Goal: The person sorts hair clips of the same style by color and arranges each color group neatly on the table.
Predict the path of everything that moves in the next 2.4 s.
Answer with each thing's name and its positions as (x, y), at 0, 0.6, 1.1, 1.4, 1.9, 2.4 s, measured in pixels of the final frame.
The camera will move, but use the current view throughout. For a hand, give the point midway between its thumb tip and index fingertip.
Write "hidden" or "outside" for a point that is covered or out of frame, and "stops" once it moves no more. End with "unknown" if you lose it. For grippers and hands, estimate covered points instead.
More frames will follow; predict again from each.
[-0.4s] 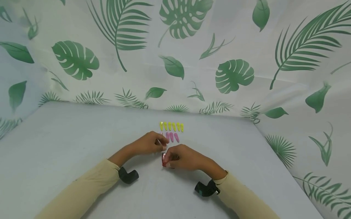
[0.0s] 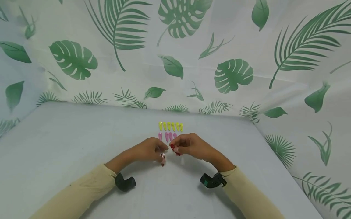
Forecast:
red hair clip: (163, 159) (163, 158) (161, 152) stops
left hand: (173, 155) (172, 154) (169, 147) stops

